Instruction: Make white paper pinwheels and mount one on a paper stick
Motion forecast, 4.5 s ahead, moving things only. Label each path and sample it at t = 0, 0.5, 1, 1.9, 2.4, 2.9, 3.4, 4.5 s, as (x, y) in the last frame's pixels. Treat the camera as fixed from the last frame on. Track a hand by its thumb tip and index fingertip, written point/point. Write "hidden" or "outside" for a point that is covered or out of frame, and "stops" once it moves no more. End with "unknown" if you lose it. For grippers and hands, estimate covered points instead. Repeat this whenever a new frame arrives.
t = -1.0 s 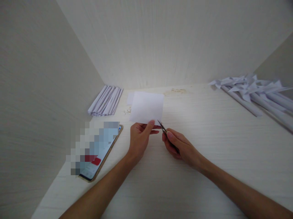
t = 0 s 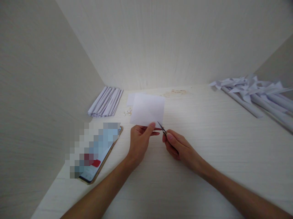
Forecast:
creased white paper square: (148, 109) (148, 109) (148, 110) (148, 111) (147, 114) (147, 115) (149, 116) (149, 117)
left hand: (157, 123)/(159, 124) (157, 123)/(159, 124) (157, 123)/(160, 125) (157, 124)/(159, 126) (156, 125)/(159, 128) (156, 126)/(158, 129) (157, 127)/(158, 131) (155, 126)/(154, 126)

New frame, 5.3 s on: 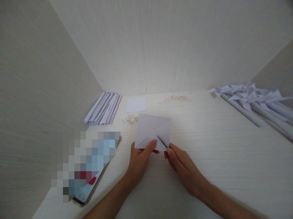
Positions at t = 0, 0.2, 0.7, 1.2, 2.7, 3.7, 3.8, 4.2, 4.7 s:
creased white paper square: (153, 132) (153, 132) (153, 132) (154, 132) (144, 128) (166, 128) (171, 129) (171, 122) (157, 115)
metal thread snips: (167, 147) (167, 147) (167, 148) (167, 147) (179, 140) (189, 138) (191, 138) (191, 134) (178, 128)
left hand: (156, 140)/(156, 143) (156, 140)/(156, 143) (156, 140)/(156, 142) (157, 141)/(157, 145) (147, 132)/(144, 130) (157, 138)/(155, 149) (155, 138)/(154, 146) (169, 132)/(168, 133) (160, 121)/(160, 129)
right hand: (166, 148)/(166, 161) (167, 148)/(167, 162) (166, 149)/(167, 161) (166, 148)/(166, 160) (171, 143)/(174, 149) (176, 140)/(185, 154) (179, 138)/(187, 152) (177, 133)/(183, 145) (167, 130)/(170, 136)

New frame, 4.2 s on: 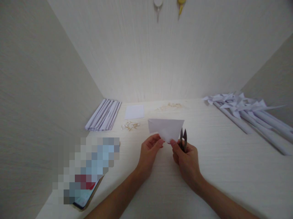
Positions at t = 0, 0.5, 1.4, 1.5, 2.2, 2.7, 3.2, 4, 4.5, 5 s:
creased white paper square: (166, 130) (154, 122) (148, 118) (148, 118) (148, 118) (149, 118) (149, 118) (149, 119) (150, 120) (153, 122)
metal thread snips: (183, 141) (172, 135) (163, 137) stops
left hand: (164, 139)/(163, 140) (156, 129)/(156, 136) (154, 128)/(155, 130) (154, 128)/(155, 130) (154, 129)/(155, 130) (155, 129)/(156, 130) (155, 129)/(156, 131) (155, 129)/(157, 131) (152, 127)/(154, 130) (156, 129)/(159, 135)
right hand: (171, 140)/(176, 151) (162, 137)/(165, 143) (163, 135)/(161, 146) stops

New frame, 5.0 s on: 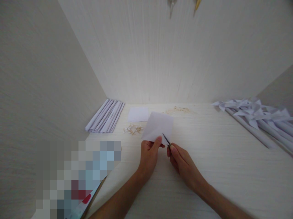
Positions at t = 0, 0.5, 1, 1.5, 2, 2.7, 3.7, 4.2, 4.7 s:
creased white paper square: (159, 128) (158, 128) (158, 129) (159, 129) (160, 130) (151, 129) (167, 127) (148, 122) (145, 121)
metal thread snips: (170, 145) (169, 145) (169, 145) (170, 145) (170, 145) (177, 145) (184, 139) (167, 142) (169, 144)
left hand: (162, 136)/(165, 143) (161, 137)/(164, 142) (162, 138)/(165, 140) (163, 139)/(164, 144) (163, 139)/(164, 146) (154, 134)/(150, 131) (167, 140)/(165, 142) (155, 132)/(153, 135) (153, 131)/(153, 132)
right hand: (170, 145)/(170, 158) (169, 145)/(169, 159) (170, 146)/(170, 158) (169, 145)/(170, 159) (169, 146)/(169, 158) (176, 142)/(173, 152) (172, 140)/(176, 146) (168, 143)/(162, 146) (168, 144)/(164, 145)

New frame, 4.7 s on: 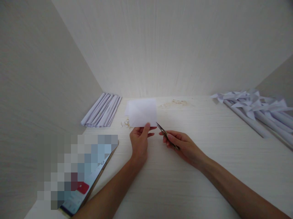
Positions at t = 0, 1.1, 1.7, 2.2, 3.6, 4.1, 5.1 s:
creased white paper square: (143, 113) (143, 113) (148, 116) stops
metal thread snips: (167, 136) (169, 136) (168, 141) stops
right hand: (166, 136)/(162, 136) (169, 139)/(164, 138) (166, 144)/(164, 146) stops

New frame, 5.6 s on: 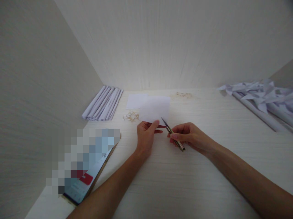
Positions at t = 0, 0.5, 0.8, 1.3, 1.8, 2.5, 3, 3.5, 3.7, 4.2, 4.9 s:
creased white paper square: (155, 109) (156, 107) (155, 107) (158, 111) (161, 112) (160, 113) stops
left hand: (161, 120)/(160, 123) (161, 119)/(160, 122) (160, 118)/(160, 121) (162, 121)/(160, 126) (165, 123)/(163, 127) (165, 124)/(166, 126) (166, 125)/(166, 127) (161, 119)/(162, 120) stops

